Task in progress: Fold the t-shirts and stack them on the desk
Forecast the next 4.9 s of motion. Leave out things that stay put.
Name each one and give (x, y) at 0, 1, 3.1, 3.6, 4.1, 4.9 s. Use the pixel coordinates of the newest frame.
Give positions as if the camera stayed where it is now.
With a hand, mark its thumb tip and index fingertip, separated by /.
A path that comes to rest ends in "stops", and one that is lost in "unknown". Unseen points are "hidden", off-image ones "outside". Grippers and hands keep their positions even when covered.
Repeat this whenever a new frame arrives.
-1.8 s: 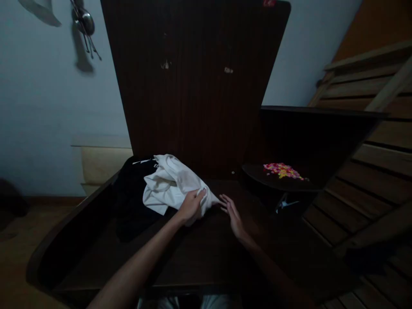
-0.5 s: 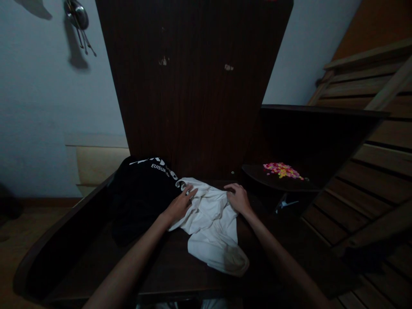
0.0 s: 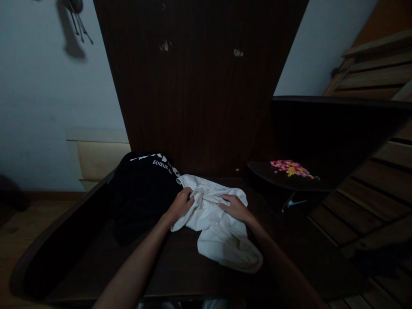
white t-shirt: (216, 221) (216, 217) (203, 220) (204, 221) stops
left hand: (192, 197)/(194, 198) (179, 182)/(177, 188) (157, 161)/(160, 164) (180, 178)/(183, 176) (196, 197)/(186, 197) (198, 189)/(192, 184)
right hand: (218, 203)/(213, 200) (243, 185)/(242, 186) (245, 187)/(240, 185) (232, 192)/(223, 187) (219, 195)/(218, 194) (219, 192)/(223, 185)

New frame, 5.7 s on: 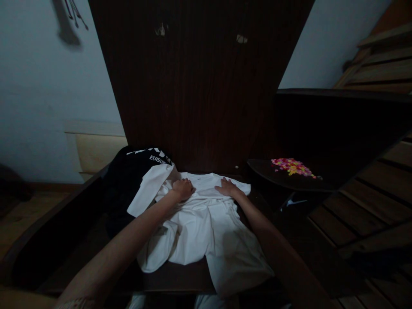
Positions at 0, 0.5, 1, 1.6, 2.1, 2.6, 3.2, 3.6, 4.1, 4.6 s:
left hand: (194, 188)/(190, 186) (195, 187)/(192, 189) (169, 228)/(164, 227) (146, 214)/(145, 205) (141, 184)/(141, 179) (160, 160)/(160, 169) (168, 180)/(168, 169) (168, 169)/(165, 164) (160, 154)/(157, 155) (167, 194)/(159, 193)
right hand: (214, 188)/(220, 180) (222, 188)/(221, 182) (247, 220)/(243, 217) (259, 218)/(256, 213) (252, 217)/(243, 211) (241, 214)/(241, 213) (238, 213)/(237, 213) (235, 207)/(233, 202) (242, 208)/(241, 204) (241, 213)/(244, 206)

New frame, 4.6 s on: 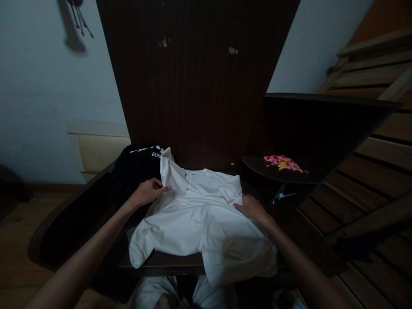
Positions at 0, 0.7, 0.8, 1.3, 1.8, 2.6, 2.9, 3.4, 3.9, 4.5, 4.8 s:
white t-shirt: (201, 216) (200, 220) (200, 219) (198, 220) (197, 217) (193, 218) (196, 219) (201, 222) (198, 224) stops
left hand: (169, 187)/(161, 187) (154, 191)/(146, 196) (154, 194)/(148, 193) (161, 178)/(158, 180) (157, 181)/(155, 184) (152, 182)/(151, 187) (157, 180)/(156, 175) (184, 193)/(184, 187) (188, 220)/(193, 207) (187, 261)/(199, 222) (189, 195)/(190, 188)
right hand: (236, 204)/(239, 199) (241, 202)/(242, 202) (242, 203)/(241, 200) (218, 189)/(213, 185) (173, 161)/(173, 159) (166, 152)/(168, 152) (185, 165)/(183, 163) (226, 185)/(221, 182) (225, 181)/(224, 176) (210, 192)/(209, 186) (202, 187)/(203, 185)

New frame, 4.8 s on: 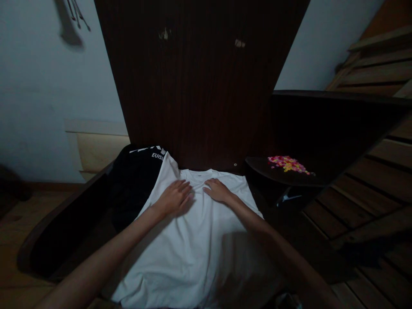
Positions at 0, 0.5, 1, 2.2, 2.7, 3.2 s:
left hand: (190, 197)/(192, 191) (181, 186)/(177, 173) (195, 189)/(192, 182) (199, 188)/(191, 177) (200, 188)/(198, 180) unknown
right hand: (204, 189)/(205, 186) (197, 198)/(202, 187) (194, 199)/(199, 188) (230, 186)/(228, 183) (236, 177)/(235, 178) (232, 179)/(229, 181)

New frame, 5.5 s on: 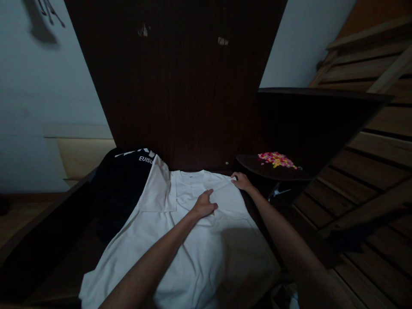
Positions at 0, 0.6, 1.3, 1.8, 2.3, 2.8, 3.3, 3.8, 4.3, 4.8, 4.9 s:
right hand: (233, 181)/(230, 179) (231, 178)/(231, 179) (225, 178)/(223, 178) (218, 180)/(220, 182) (222, 181)/(228, 182) (229, 177)/(232, 179) (213, 179)/(214, 179) (213, 177)/(213, 177) (211, 187)/(212, 187) (212, 197)/(212, 193) (220, 208)/(217, 197)

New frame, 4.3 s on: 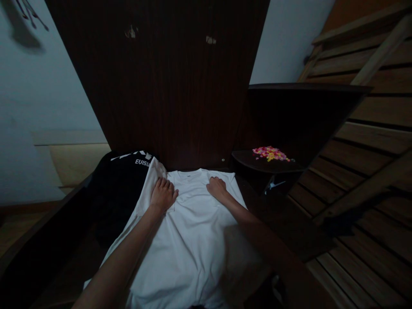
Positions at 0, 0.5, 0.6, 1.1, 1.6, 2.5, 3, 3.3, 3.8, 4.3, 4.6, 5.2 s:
left hand: (178, 190)/(174, 189) (178, 190)/(174, 189) (177, 190)/(174, 189) (180, 214)/(184, 208) (140, 218)/(145, 210) (134, 209)/(133, 210) (134, 206)/(131, 212) (137, 204)/(133, 209) (149, 179)/(142, 183) (157, 165)/(153, 167) (153, 161)/(152, 166) (156, 166)/(151, 167)
right hand: (209, 184)/(210, 184) (210, 194)/(210, 190) (219, 204)/(215, 194) (251, 213)/(241, 207) (251, 212)/(248, 209) (250, 213)/(243, 206) (253, 211)/(245, 207) (249, 211)/(243, 207) (236, 181)/(237, 179) (225, 173)/(228, 173) (224, 167)/(227, 167) (224, 165)/(227, 167)

